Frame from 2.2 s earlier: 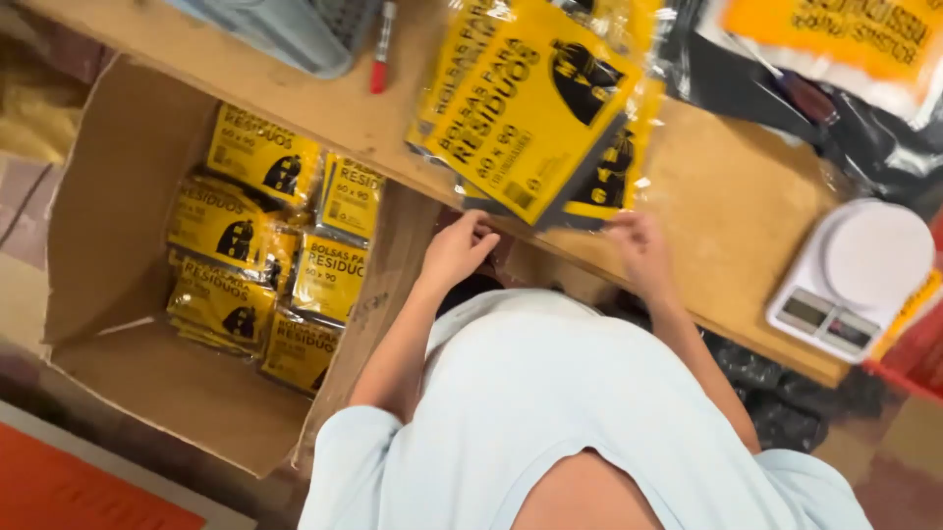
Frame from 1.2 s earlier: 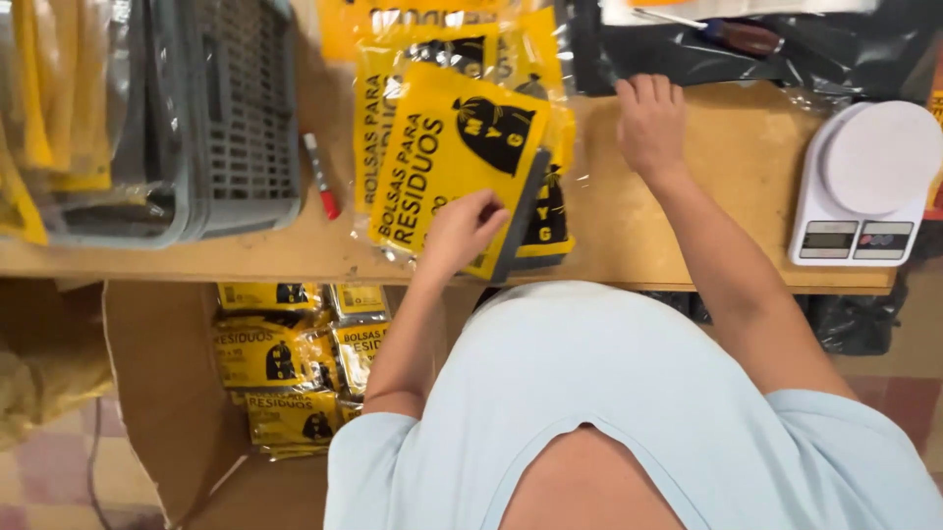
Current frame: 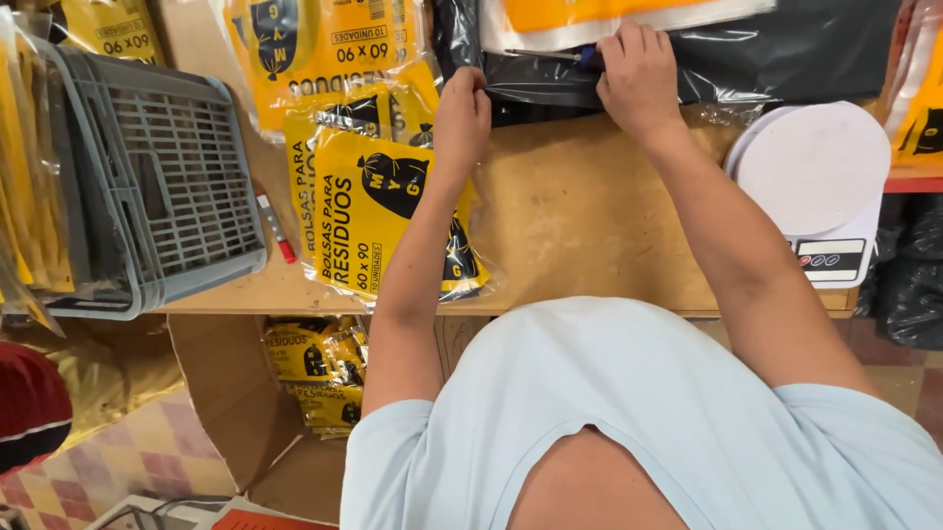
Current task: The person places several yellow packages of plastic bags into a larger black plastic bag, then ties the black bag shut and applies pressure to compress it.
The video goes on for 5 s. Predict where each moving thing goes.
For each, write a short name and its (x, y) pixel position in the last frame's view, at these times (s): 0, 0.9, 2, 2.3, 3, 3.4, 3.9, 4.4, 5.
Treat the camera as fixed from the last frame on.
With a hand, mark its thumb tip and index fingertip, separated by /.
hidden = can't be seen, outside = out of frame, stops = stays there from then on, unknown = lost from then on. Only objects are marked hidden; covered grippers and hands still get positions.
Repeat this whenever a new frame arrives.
large black plastic bag: (700, 66) outside (381, 316) (409, 294) (488, 251) (540, 266) (600, 298) (611, 319) (608, 313)
left hand: (477, 90)/(483, 88) (482, 88)/(487, 80) (296, 429)/(306, 424) (327, 375)/(323, 406) (403, 372)/(397, 362) (461, 368)/(457, 338) (615, 506)/(618, 491) (635, 511)/(637, 496) (633, 470)/(633, 457)
right hand: (620, 65)/(610, 48) (618, 51)/(609, 30) (585, 2)/outside (443, 277)/(431, 238) (499, 329)/(491, 321) (537, 427)/(573, 442) (618, 428)/(628, 405) (635, 456)/(636, 442) (642, 476)/(639, 474)

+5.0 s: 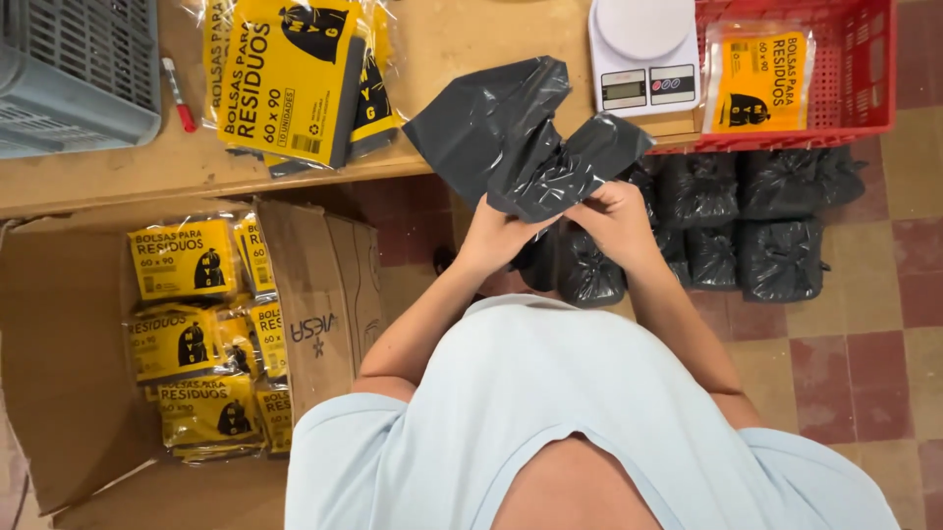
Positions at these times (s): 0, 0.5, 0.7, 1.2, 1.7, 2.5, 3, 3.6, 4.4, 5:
large black plastic bag: (519, 147) (519, 151) (520, 152) (558, 180) (614, 193) (514, 143) (498, 149) (507, 173) (516, 100) (442, 64)
left hand: (548, 202)/(546, 180) (528, 191)/(523, 183) (525, 191)/(516, 178) (449, 190)/(445, 170) (444, 232)/(425, 214) (385, 47)/(387, 55) (508, 243)/(499, 209) (322, 104)/(324, 87) (355, 131)/(383, 97) (311, 115)/(327, 113)
right hand: (557, 203)/(553, 200) (538, 216)/(548, 209) (558, 209)/(571, 209) (657, 149)/(667, 154) (816, 139)/(836, 151) (529, 256)/(513, 220) (525, 244)/(533, 233) (688, 200)/(626, 160) outside outside

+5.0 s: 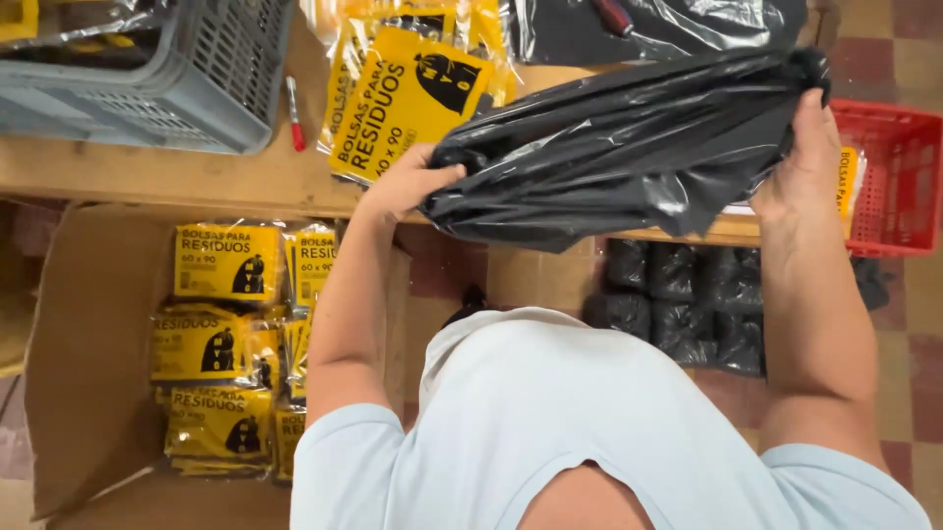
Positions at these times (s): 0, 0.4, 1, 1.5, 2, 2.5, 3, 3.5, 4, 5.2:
large black plastic bag: (619, 150) (526, 135) (616, 131) (598, 127) (609, 128) (603, 104) (633, 98) (647, 46) (624, 52) (624, 52)
bunch of yellow bag packages: (410, 106) (410, 106) (410, 106) (410, 106) (410, 106) (410, 106) (410, 106) (410, 106) (424, 119) (393, 46)
left hand: (467, 171)/(474, 168) (360, 81)/(384, 69) (514, 167)/(509, 173) (547, 161)/(540, 119) (548, 129)/(547, 131) (521, 154)/(526, 94) (581, 198)/(585, 125) (593, 83)/(596, 55) (393, 180)/(382, 192) (375, 68)/(367, 86)
right hand: (808, 96)/(782, 83) (685, 155)/(652, 135) (654, 182)/(682, 164) (639, 174)/(640, 152) (613, 139)/(605, 141) (649, 154)/(620, 92) (664, 149)/(669, 104) (651, 126)/(632, 85) (489, 186)/(464, 156) (409, 147)/(408, 102)

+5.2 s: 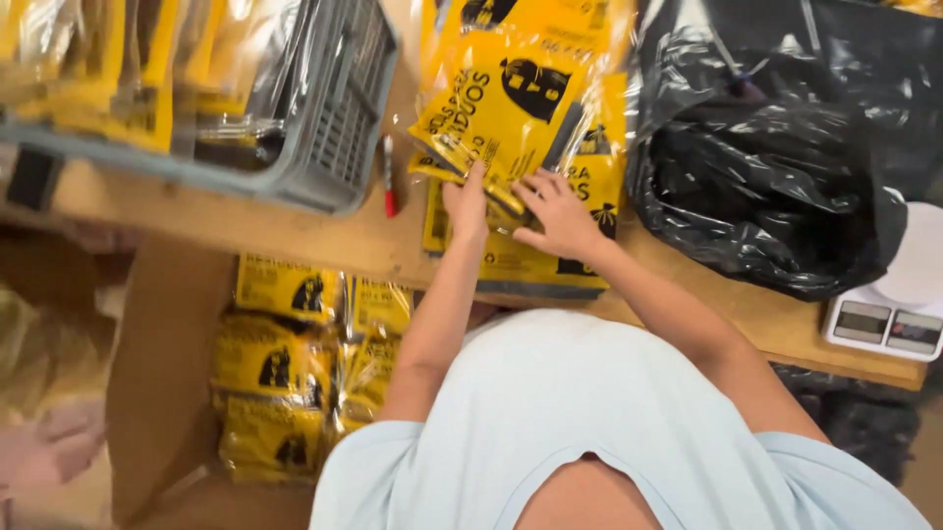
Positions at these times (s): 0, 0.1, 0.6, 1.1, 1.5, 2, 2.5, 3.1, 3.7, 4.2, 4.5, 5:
bunch of yellow bag packages: (501, 118) (507, 111) (479, 184) (478, 182) (476, 172) (488, 195) (503, 185) (583, 209) (710, 271) (709, 257) (697, 255) (710, 263)
bunch of yellow bag packages: (523, 243) (523, 243) (523, 243) (523, 243) (523, 243) (523, 243) (523, 243) (523, 243) (523, 243) (523, 243) (528, 207) (532, 203)
left hand: (487, 158)/(471, 165) (489, 147)/(469, 150) (468, 170)/(436, 119) (455, 165)/(433, 128) (412, 187)/(404, 159) (453, 162)/(451, 148) (452, 172)/(458, 170) (565, 214)/(555, 210) (636, 257)/(622, 256) (631, 257)/(613, 233) (481, 215)/(441, 203) (470, 212)/(455, 209)
right hand: (508, 234)/(511, 184) (511, 229)/(513, 189) (559, 162)/(539, 155) (540, 156)/(537, 160) (576, 143)/(556, 161) (561, 167)/(528, 165) (627, 166)/(612, 169) (692, 210)/(706, 227) (803, 306)/(793, 307) (623, 293)/(636, 238) (628, 292)/(642, 236) (557, 287)/(526, 254)

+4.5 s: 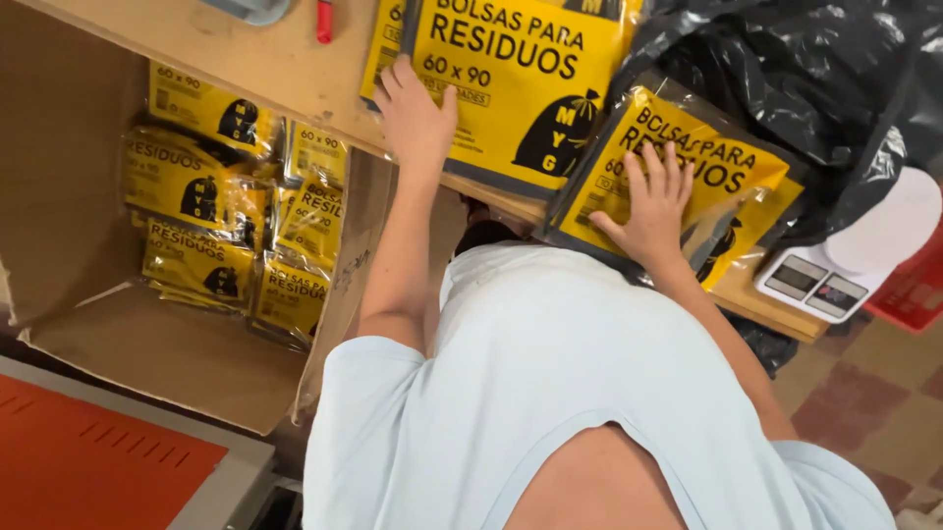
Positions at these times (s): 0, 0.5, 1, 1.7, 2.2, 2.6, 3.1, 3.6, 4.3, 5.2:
bunch of yellow bag packages: (508, 88) (472, 64) outside (575, 72) (717, 220) (719, 207) (685, 194) (688, 197) (688, 197) hidden
bunch of yellow bag packages: (383, 52) (383, 52) (383, 52) (383, 52) (383, 52) (383, 52) (383, 52) (504, 11) (467, 71) (708, 184)
left hand: (450, 85)/(403, 57) (438, 78)/(421, 68) outside (522, 47)/(501, 51) (575, 141)/(579, 135) (623, 191)/(595, 156) (600, 151)/(570, 143) (429, 16)/(434, 24) (416, 40)/(382, 11) (585, 157)/(587, 141)
right hand: (591, 213)/(626, 155) (519, 191)/(492, 147) (551, 100)/(537, 65) (575, 115)/(590, 66) (844, 215)/(820, 208) (805, 241)/(797, 241) (756, 211)/(838, 203) (550, 107)/(534, 58) (483, 197)/(451, 164) (855, 232)/(841, 219)

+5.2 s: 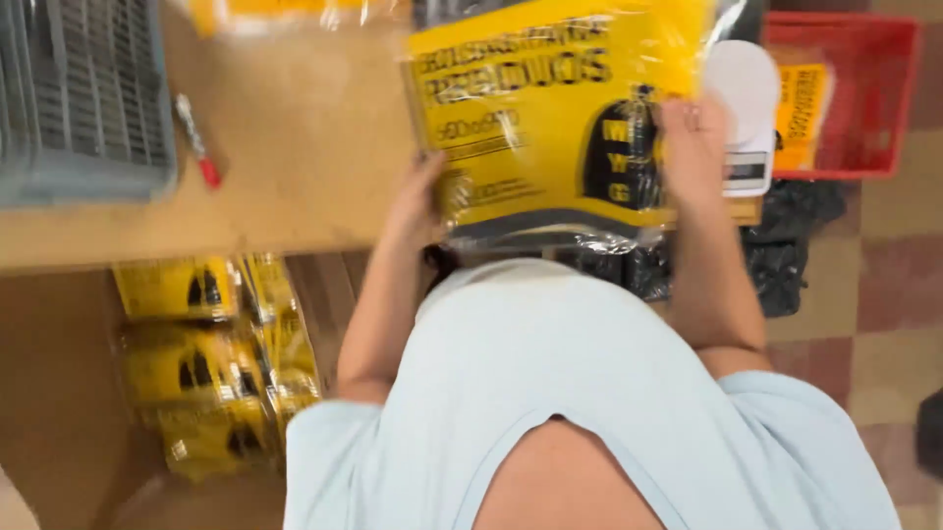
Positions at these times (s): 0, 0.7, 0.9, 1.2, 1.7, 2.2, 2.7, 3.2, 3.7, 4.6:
bunch of yellow bag packages: (553, 125) (574, 145) (576, 148) (573, 160) (530, 149) (540, 120) (512, 155) stops
left hand: (446, 154)/(447, 144) (484, 161)/(456, 153) (495, 159)/(460, 160) (512, 171)/(476, 160) (459, 162)/(424, 152) (401, 216)/(378, 202) (419, 373)/(416, 368) (347, 399)/(347, 395) (310, 359)/(312, 356) (256, 257)/(254, 256)
right hand: (673, 97)/(666, 96) (626, 155)/(661, 132) (616, 165)/(651, 159) (596, 184)/(608, 180) (548, 170)/(569, 153) (594, 151)/(654, 122) (451, 259)/(430, 238) (328, 262)/(304, 225) (289, 250)/(247, 206) (260, 249)/(230, 202)

